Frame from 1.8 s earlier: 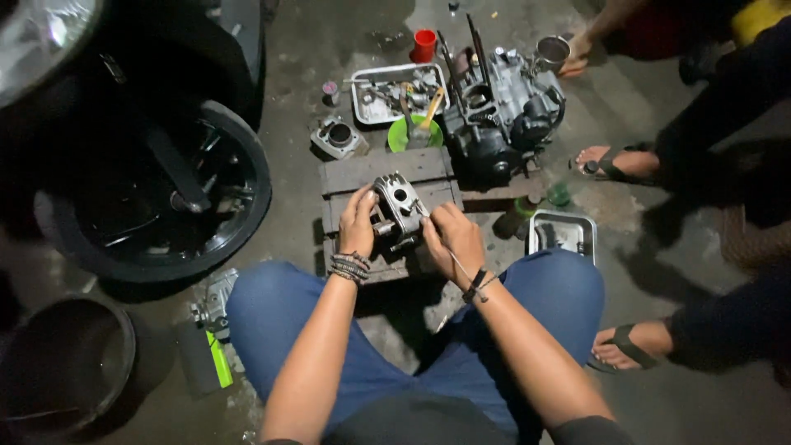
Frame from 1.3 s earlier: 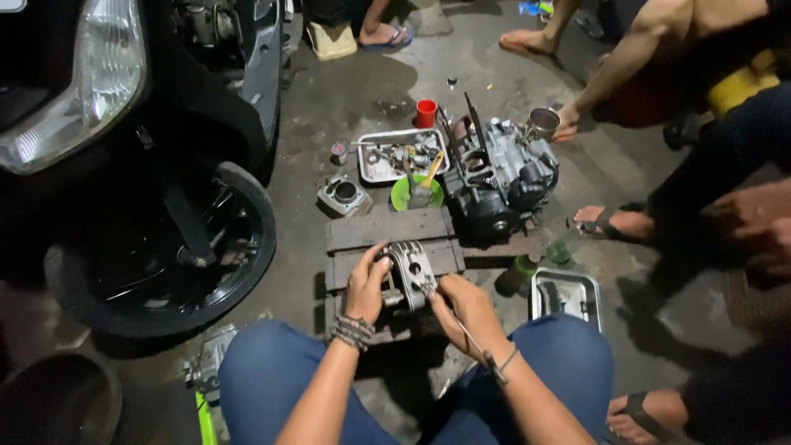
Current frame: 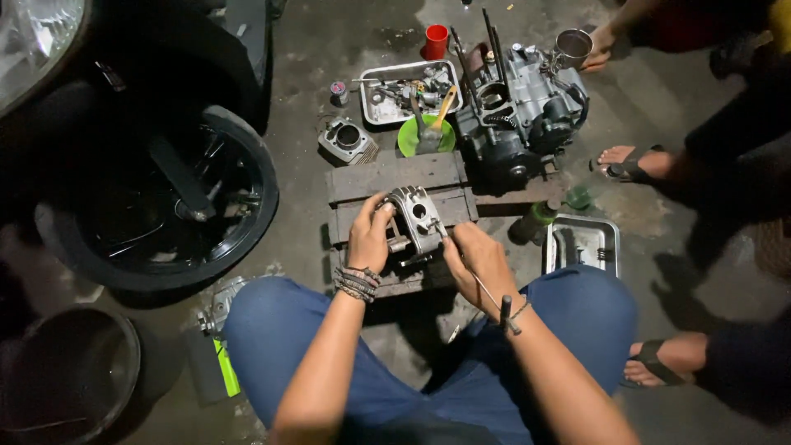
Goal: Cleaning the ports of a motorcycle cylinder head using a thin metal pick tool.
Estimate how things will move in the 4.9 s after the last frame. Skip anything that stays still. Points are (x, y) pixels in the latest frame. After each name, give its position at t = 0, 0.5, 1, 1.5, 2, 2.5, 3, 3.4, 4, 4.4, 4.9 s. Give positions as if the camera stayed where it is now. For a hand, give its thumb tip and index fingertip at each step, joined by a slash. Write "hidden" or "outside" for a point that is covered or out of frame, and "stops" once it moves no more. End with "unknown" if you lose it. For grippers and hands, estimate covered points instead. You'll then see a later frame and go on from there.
thin metal T-handle pick tool: (475, 276) (474, 275) (473, 280) (479, 278) (483, 275) (481, 276) (481, 274) (482, 276) (479, 277) (477, 277) (489, 255)

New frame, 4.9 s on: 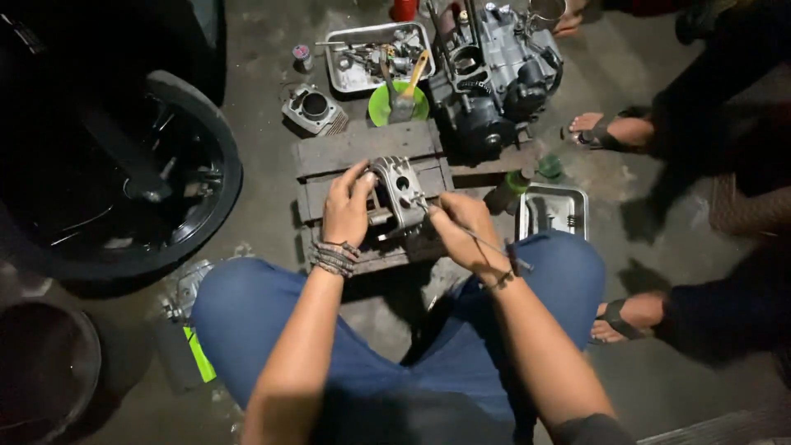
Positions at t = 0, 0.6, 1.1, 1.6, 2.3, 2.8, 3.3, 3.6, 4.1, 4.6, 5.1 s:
silver motorcycle cylinder head: (395, 197) (391, 186) (383, 202) (386, 211) (387, 212) (388, 215) (390, 217) (389, 215) stops
left hand: (370, 174)/(364, 161) (372, 188)/(358, 157) (387, 204)/(360, 169) (389, 203)/(368, 171) (393, 201)/(371, 170) (395, 203)/(372, 171) (399, 211)/(378, 177) (399, 207)/(376, 175) (398, 208)/(376, 177) (399, 209)/(375, 176) (395, 200)/(369, 168)
right hand: (435, 207)/(445, 227) (441, 194)/(439, 214) (428, 211)/(430, 220) (428, 215)/(429, 221) (431, 214)/(434, 219) (431, 215)/(438, 223) (435, 221)/(435, 234) (433, 217)/(439, 230) (433, 220)/(439, 233) (430, 217)/(435, 230) (428, 221)/(434, 229)

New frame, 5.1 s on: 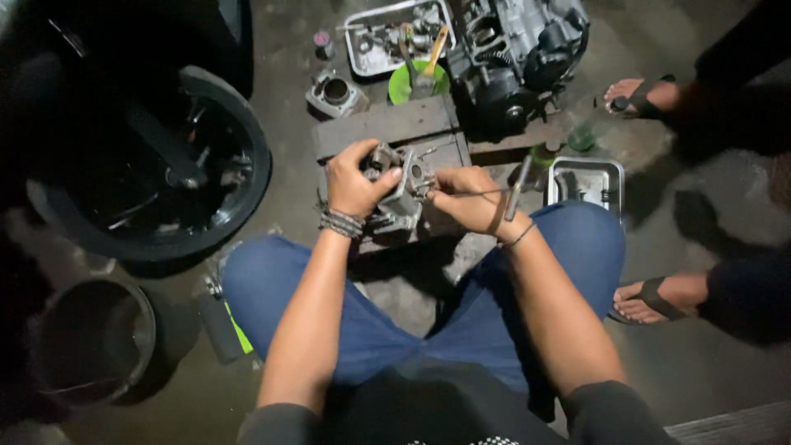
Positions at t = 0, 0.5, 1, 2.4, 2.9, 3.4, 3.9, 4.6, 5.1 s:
thin metal T-handle pick tool: (476, 193) (481, 189) (476, 187) (481, 201) (475, 219) (510, 205) (482, 190) (475, 189) (466, 202)
left hand: (403, 175)/(378, 146) (407, 177)/(385, 150) (406, 171)/(384, 144) (405, 181)/(385, 155) (403, 175)/(381, 156) (378, 170)/(361, 155) (391, 176)/(367, 154) (400, 188)/(378, 156) (402, 186)/(379, 157)
right hand: (437, 195)/(443, 203) (443, 184)/(451, 198) (438, 194)/(437, 186) (440, 200)/(445, 202) (431, 208)/(433, 209) (459, 184)/(453, 181) (436, 185)/(436, 195) (434, 189)/(441, 201) (432, 197)/(441, 211)

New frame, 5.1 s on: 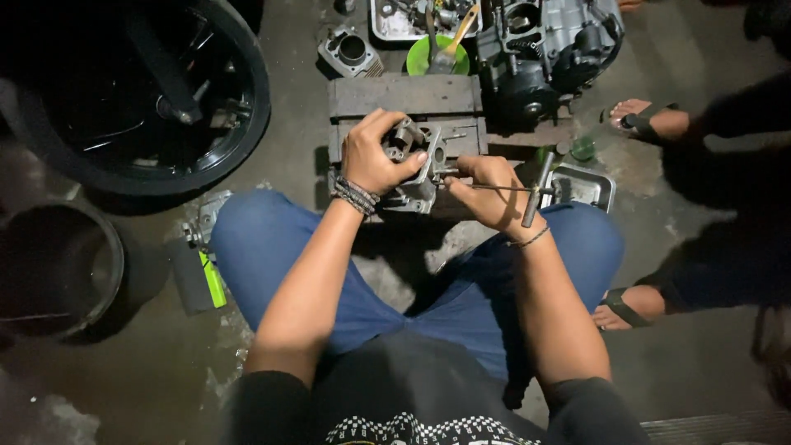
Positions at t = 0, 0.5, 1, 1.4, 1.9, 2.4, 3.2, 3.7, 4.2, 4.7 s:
thin metal T-handle pick tool: (492, 187) (495, 180) (486, 191) (494, 199) (496, 192) (493, 194) (498, 187) (495, 195) (497, 196) (521, 195)
left hand: (428, 159)/(407, 123) (428, 162)/(405, 126) (429, 167)/(410, 130) (435, 173)/(417, 135) (433, 167)/(413, 133) (433, 167)/(410, 126) (435, 164)/(416, 128) (438, 166)/(417, 126) (434, 167)/(415, 129) (416, 151)/(402, 120)
right hand: (456, 175)/(464, 192) (457, 177)/(462, 182) (450, 187)/(449, 182) (457, 188)/(463, 190) (463, 179)/(473, 194) (455, 192)/(455, 185) (460, 178)/(464, 190) (459, 184)/(461, 187) (451, 187)/(454, 189) (465, 183)/(468, 186)

